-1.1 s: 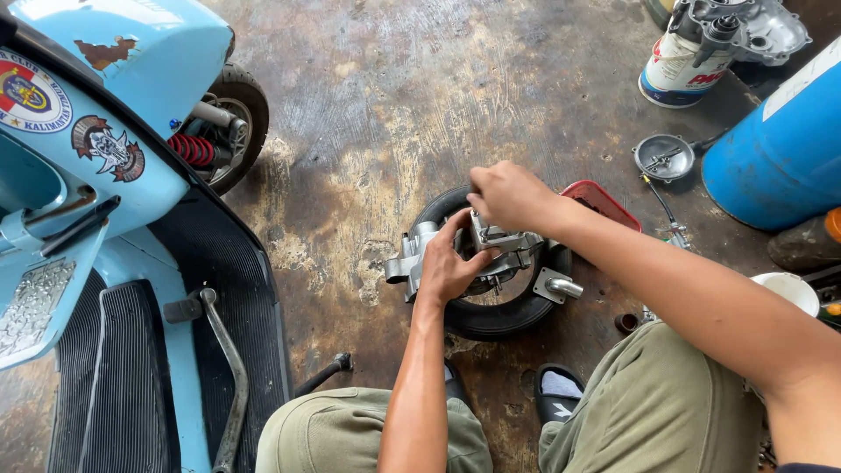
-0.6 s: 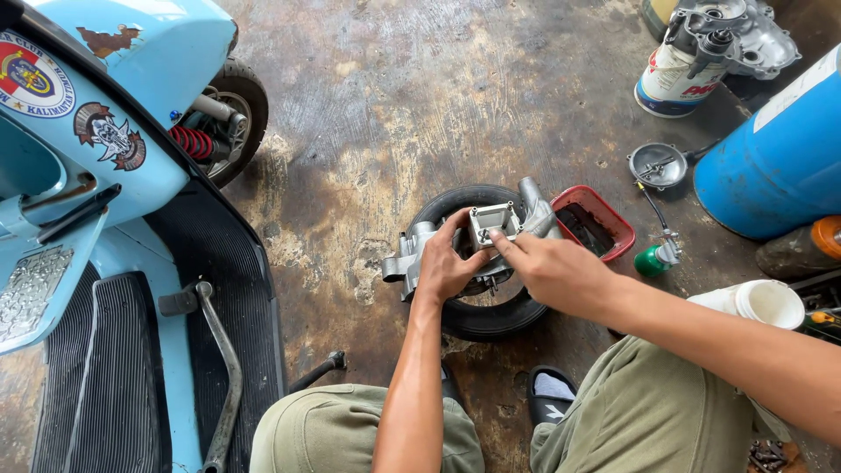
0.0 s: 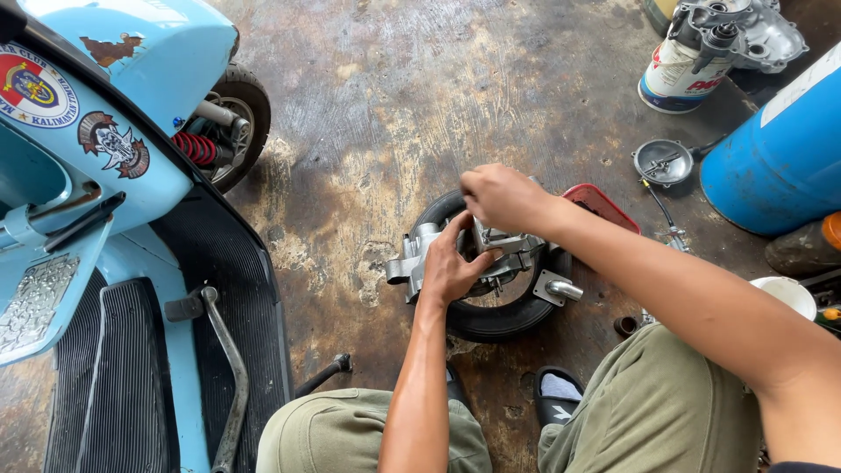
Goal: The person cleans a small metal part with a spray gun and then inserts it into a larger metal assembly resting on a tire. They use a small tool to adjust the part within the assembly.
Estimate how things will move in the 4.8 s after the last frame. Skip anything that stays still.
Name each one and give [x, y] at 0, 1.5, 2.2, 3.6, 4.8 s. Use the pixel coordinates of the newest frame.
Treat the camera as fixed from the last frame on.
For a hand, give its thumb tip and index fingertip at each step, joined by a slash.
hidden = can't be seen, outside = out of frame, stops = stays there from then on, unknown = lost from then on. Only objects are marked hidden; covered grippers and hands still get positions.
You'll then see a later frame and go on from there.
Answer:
small metal wrench: [476, 225] [508, 244] [486, 223] [520, 217] [485, 234]
right hand: [468, 201]/[474, 196] [518, 264]/[530, 256] [483, 201]/[496, 197] [539, 236]/[501, 225] [475, 210]/[483, 200]

